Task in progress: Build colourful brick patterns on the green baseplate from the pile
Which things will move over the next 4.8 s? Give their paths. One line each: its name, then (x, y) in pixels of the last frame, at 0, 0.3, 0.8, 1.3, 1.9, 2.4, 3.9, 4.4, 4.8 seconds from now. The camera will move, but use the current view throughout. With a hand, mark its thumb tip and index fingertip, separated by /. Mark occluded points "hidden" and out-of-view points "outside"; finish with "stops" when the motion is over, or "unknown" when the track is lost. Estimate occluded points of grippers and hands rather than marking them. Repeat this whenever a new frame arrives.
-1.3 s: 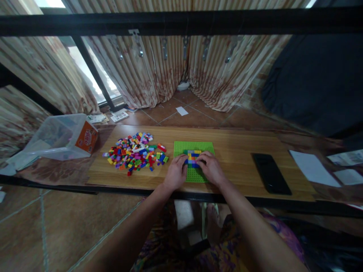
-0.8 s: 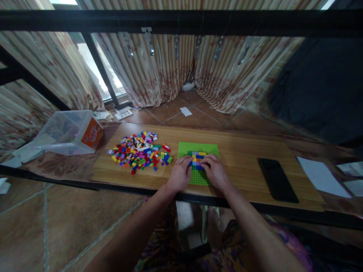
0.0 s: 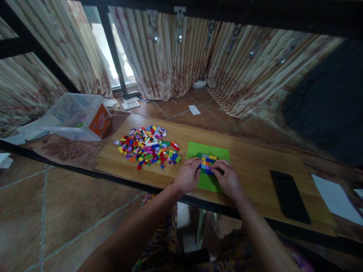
small magenta brick: hidden hidden hidden hidden hidden hidden (154, 156) (159, 163) (160, 165)
left hand: (199, 170)/(205, 163) (199, 170)/(205, 163) (199, 171)/(205, 163) (198, 171)/(205, 163) (156, 181)/(160, 174) (148, 173)/(148, 168) (147, 173)/(150, 170) (162, 171)/(160, 156) (163, 171)/(165, 164)
right hand: (212, 168)/(210, 169) (212, 168)/(210, 170) (212, 168)/(211, 169) (211, 167)/(210, 167) (181, 170)/(180, 173) (171, 171)/(168, 169) (158, 156)/(156, 157) (161, 162)/(162, 160) (163, 164)/(163, 162)

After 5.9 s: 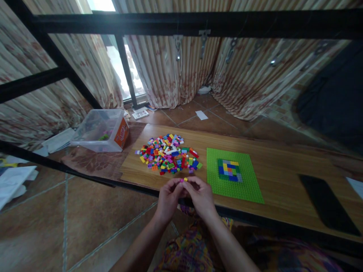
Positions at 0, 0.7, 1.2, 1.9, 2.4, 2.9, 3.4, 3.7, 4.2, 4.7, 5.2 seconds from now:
narrow yellow brick: (185, 180) (187, 174) stops
small orange brick: hidden hidden hidden hidden (190, 151) (190, 153) (207, 161) (243, 161) hidden hidden hidden
left hand: (185, 183)/(186, 183) (181, 177)/(182, 178) (181, 176)/(182, 177) (180, 176)/(183, 176) (180, 176)/(183, 177) (180, 176)/(183, 176) (181, 175)/(182, 175) stops
right hand: (184, 182)/(184, 181) (189, 175)/(187, 172) (196, 159)/(191, 160) (197, 153)/(194, 152) (195, 152)/(190, 152) (192, 151)/(189, 152) (210, 163)/(204, 159) (243, 163)/(240, 163) (236, 172)/(234, 171) (236, 173)/(234, 174) (235, 173)/(233, 174)

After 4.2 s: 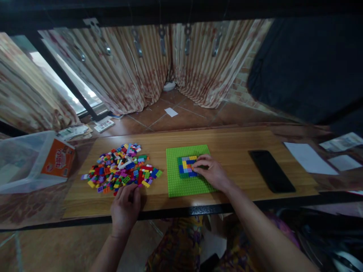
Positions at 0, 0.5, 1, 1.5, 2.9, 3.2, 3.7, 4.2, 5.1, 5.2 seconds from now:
blue rectangular brick: (193, 175) (193, 175) (193, 175) (193, 175) (194, 174) (193, 175) (195, 174) (193, 177) (187, 182) (187, 182)
left hand: (139, 189)/(138, 188) (139, 189)/(138, 188) (140, 189)/(139, 188) (139, 189)/(139, 188) (191, 178)/(195, 172) (195, 177)/(195, 173) (197, 177)/(196, 173) (196, 180)/(194, 177) (189, 182)/(190, 177) (189, 182)/(191, 176)

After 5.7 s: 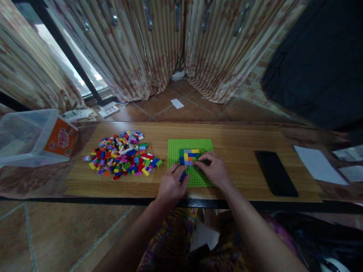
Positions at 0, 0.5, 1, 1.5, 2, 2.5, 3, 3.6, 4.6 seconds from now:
blue rectangular brick: (183, 177) (182, 177) (173, 177) (163, 177) (153, 176) stops
left hand: (188, 176)/(189, 168) (188, 176)/(189, 169) (177, 177)/(180, 172) (154, 172)/(158, 165) (148, 148)/(150, 149) (189, 159)/(191, 162) (192, 161)/(196, 160) (186, 167)/(190, 163) (190, 171)/(195, 165)
right hand: (197, 162)/(198, 162) (196, 161)/(198, 163) (197, 160)/(198, 162) (201, 157)/(200, 159) (203, 155)/(201, 158) (200, 160)/(197, 158) (196, 161)/(192, 160) (198, 164)/(195, 166) (200, 162)/(198, 161)

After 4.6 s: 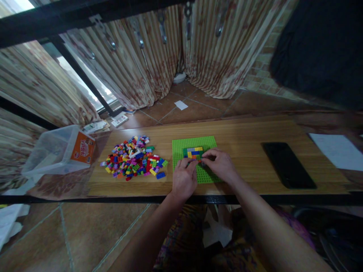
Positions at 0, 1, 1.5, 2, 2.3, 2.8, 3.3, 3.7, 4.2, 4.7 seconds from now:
blue rectangular brick: (161, 175) (161, 175) (160, 175) (197, 167) stops
left hand: (194, 168)/(199, 162) (194, 173)/(196, 163) (157, 179)/(160, 173) (196, 170)/(198, 166) (196, 168)/(198, 165) (194, 167)/(196, 166) (194, 172)/(196, 166) stops
right hand: (203, 159)/(202, 158) (203, 158)/(202, 160) (206, 154)/(204, 156) (209, 152)/(206, 155) (210, 152)/(208, 155) (204, 158)/(203, 159) (201, 162)/(201, 163) stops

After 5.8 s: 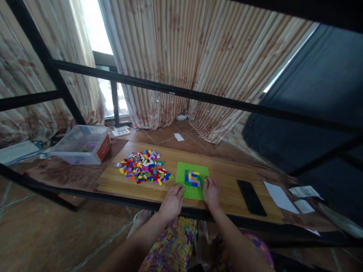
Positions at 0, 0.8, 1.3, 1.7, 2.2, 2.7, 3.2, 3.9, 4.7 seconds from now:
right hand: (206, 180)/(204, 179) (201, 184)/(202, 179) (200, 185)/(202, 178) (200, 185)/(201, 179) (201, 183)/(201, 179) (205, 166)/(202, 167) (184, 168)/(187, 159) (179, 171)/(182, 162) (245, 191)/(263, 195)

